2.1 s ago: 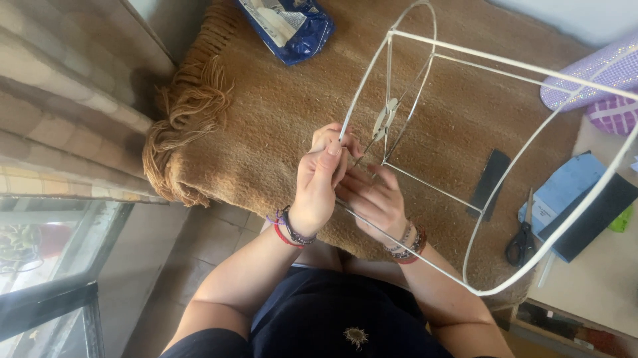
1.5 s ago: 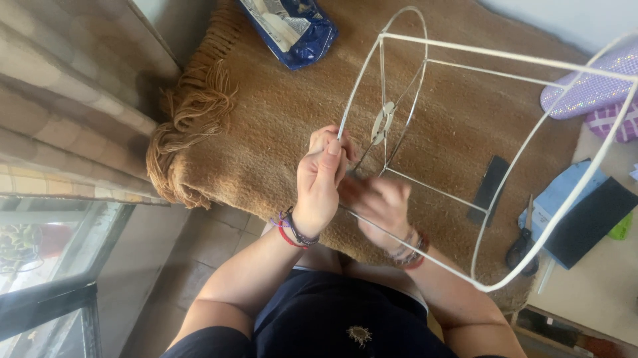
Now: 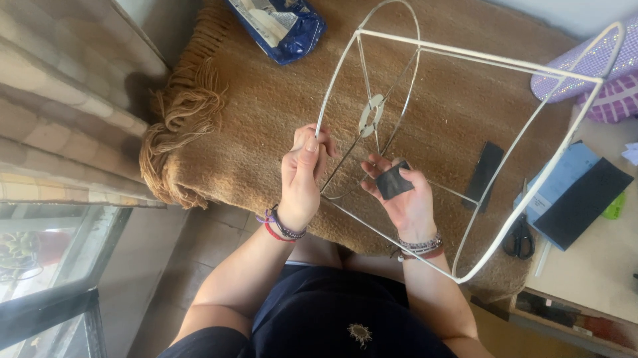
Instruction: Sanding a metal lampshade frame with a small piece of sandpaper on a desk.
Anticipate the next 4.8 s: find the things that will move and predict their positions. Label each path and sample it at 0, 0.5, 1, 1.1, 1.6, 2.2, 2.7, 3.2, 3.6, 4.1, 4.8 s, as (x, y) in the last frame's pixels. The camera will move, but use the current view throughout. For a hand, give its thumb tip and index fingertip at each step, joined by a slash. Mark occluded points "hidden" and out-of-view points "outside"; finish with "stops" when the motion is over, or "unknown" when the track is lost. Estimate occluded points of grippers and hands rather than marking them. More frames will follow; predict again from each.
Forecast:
white wire lampshade frame: (454, 139) (449, 136) (448, 137) (447, 137) (447, 132) (440, 128) (441, 130) (443, 131) (432, 126) (429, 117) (421, 103)
small black sandpaper piece with blue back: (394, 181) (350, 182) (336, 188) (340, 180) (335, 188) (333, 186) (337, 185) (347, 169) (331, 183) (336, 168) (342, 164)
left hand: (313, 141)/(316, 183) (308, 143)/(314, 185) (314, 144)/(318, 186) (314, 144)/(318, 186) (309, 139)/(313, 181) (304, 137)/(309, 177) (308, 138)/(311, 179) (307, 136)/(314, 175) (299, 131)/(306, 169) (297, 127)/(303, 162) (292, 121)/(312, 147)
right hand: (397, 171)/(397, 173) (350, 179)/(352, 166) (323, 185)/(334, 188) (331, 176)/(339, 183) (320, 182)/(328, 191) (323, 173)/(327, 187) (324, 171)/(328, 182) (335, 159)/(339, 178) (318, 176)/(325, 182) (321, 166)/(325, 171) (331, 158)/(331, 167)

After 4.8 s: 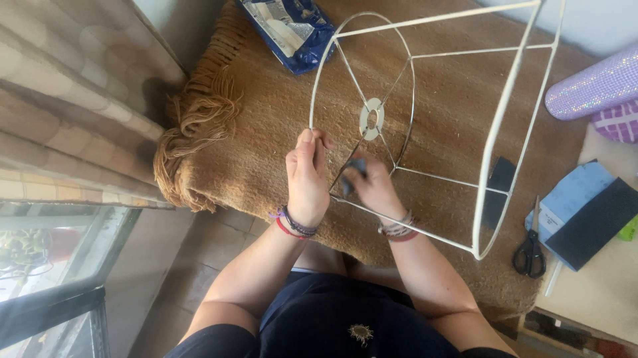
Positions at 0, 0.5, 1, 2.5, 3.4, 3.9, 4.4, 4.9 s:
white wire lampshade frame: (437, 119) (448, 132) (469, 150) (472, 162) (467, 126) (461, 135) (463, 131) (449, 122)
small black sandpaper piece with blue back: (353, 175) (371, 157) (368, 179) (387, 157) (383, 222) (495, 238) (514, 232) (544, 225)
left hand: (306, 133)/(326, 159) (318, 146)/(327, 181) (330, 158)/(339, 197) (331, 154)/(329, 192) (368, 137)/(353, 161) (443, 225)/(417, 210) (412, 217)/(413, 200) (396, 199)/(381, 191)
right hand: (342, 168)/(342, 177) (359, 151)/(360, 165) (360, 163)/(365, 170) (385, 140)/(382, 153) (385, 223)/(386, 216) (490, 240)/(494, 232) (511, 236)/(539, 227) (539, 232)/(544, 223)

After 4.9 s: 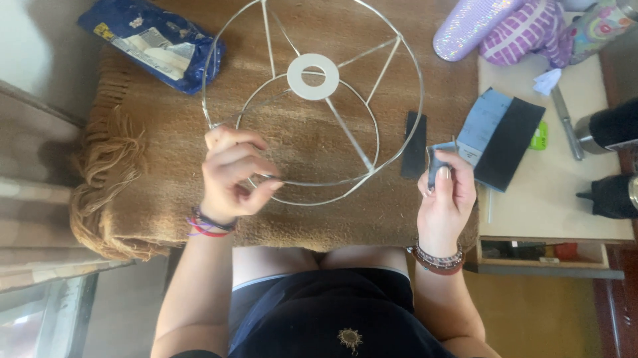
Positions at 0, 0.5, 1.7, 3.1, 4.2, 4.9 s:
small black sandpaper piece with blue back: (441, 162) (401, 174) (381, 193) (372, 188) (369, 177) (369, 182)
left hand: (289, 183)/(280, 180) (331, 191)/(321, 186) (335, 189)/(320, 191) (350, 187)/(326, 194) stops
right hand: (439, 170)/(438, 160) (384, 182)/(385, 168) (383, 179)/(363, 167) (390, 184)/(368, 163) (388, 185)/(371, 162) (388, 193)/(370, 167)

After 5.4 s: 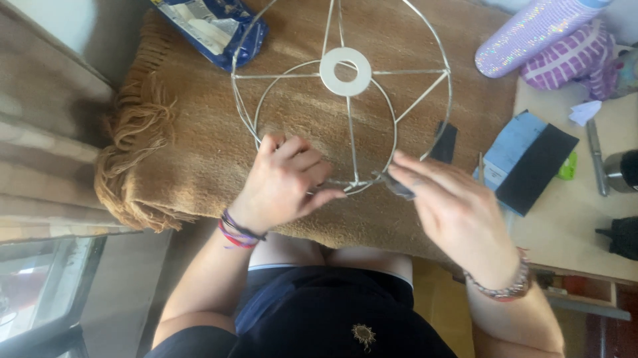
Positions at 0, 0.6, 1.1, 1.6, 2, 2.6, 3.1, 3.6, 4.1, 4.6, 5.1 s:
white wire lampshade frame: (339, 89) (345, 94) (344, 90) (344, 92) (344, 92) (344, 92) (353, 92) (358, 86) (358, 91) (363, 96) (359, 89)
small black sandpaper piece with blue back: (399, 186) (362, 198) (401, 203) (386, 218) (386, 219) (409, 204) (413, 190) (407, 158) (391, 176) (404, 163) (386, 183)
left hand: (350, 194)/(323, 178) (361, 187)/(341, 190) (373, 208)/(352, 174) (366, 224)/(358, 203) (362, 220)/(368, 214) (357, 215)/(351, 202) (363, 150)/(356, 137) (372, 142)/(369, 132) (367, 150)/(356, 143) (365, 159)/(350, 151) (371, 161)/(358, 154)
right hand: (422, 184)/(396, 168) (378, 205)/(365, 177) (415, 197)/(412, 194) (435, 199)/(400, 205) (403, 213)/(401, 213) (402, 212)/(401, 206) (403, 186)/(396, 188) (392, 146)/(392, 157) (379, 161)/(379, 170) (386, 147)/(381, 156) (376, 169)/(384, 178)

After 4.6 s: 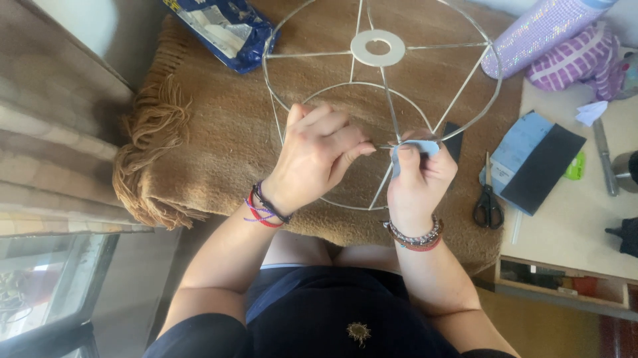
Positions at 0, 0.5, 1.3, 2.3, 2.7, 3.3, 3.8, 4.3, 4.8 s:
white wire lampshade frame: (374, 87) (370, 80) (371, 78) stops
small black sandpaper piece with blue back: (414, 153) (395, 173) (405, 162) (397, 149) (399, 147) (394, 151) (402, 145) (404, 142) (391, 150)
left hand: (377, 145)/(362, 138) (383, 147)/(370, 142) (387, 132)/(371, 135) (384, 131)/(371, 139) (384, 126)/(368, 137) (386, 136)/(368, 139) (393, 134)/(375, 138) (401, 132)/(383, 138) (389, 132)/(372, 142)
right hand: (396, 137)/(392, 146) (386, 160)/(394, 169) (400, 150)/(402, 148) (411, 148)/(394, 140) (418, 140)/(395, 157) (411, 155)/(394, 177) (401, 157)/(399, 151) (410, 160)/(406, 155) (395, 147)/(391, 142)

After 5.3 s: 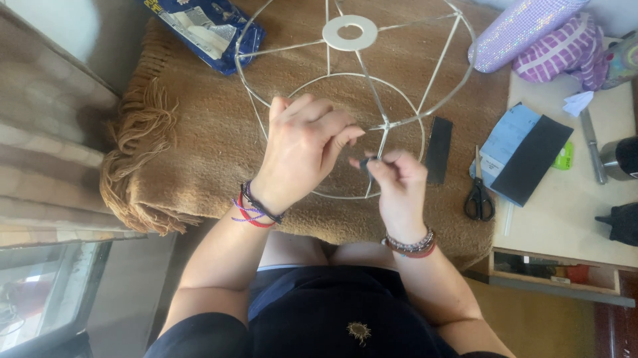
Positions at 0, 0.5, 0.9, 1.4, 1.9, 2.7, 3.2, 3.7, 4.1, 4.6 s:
white wire lampshade frame: (352, 77) (360, 84) (355, 91) (346, 78) (354, 81) (371, 74) (382, 81) (384, 76) stops
small black sandpaper piece with blue back: (368, 166) (364, 164) (355, 170) (346, 150) (352, 176) (406, 155) (432, 171) (426, 170) (426, 162) (426, 157)
left hand: (370, 137)/(352, 146) (354, 136)/(338, 145) (338, 143)/(319, 152) (326, 132)/(317, 147) (340, 136)/(327, 147) (401, 150)/(385, 151) (423, 159)/(407, 167) (422, 155)/(406, 163) stops
right hand: (369, 155)/(368, 164) (358, 154)/(360, 157) (354, 159)/(345, 162) (344, 151)/(347, 152) (350, 170)/(351, 173) (411, 144)/(414, 148) (425, 159)/(424, 159) (419, 158)/(419, 159) (418, 156)/(417, 157) (413, 153)/(414, 152)

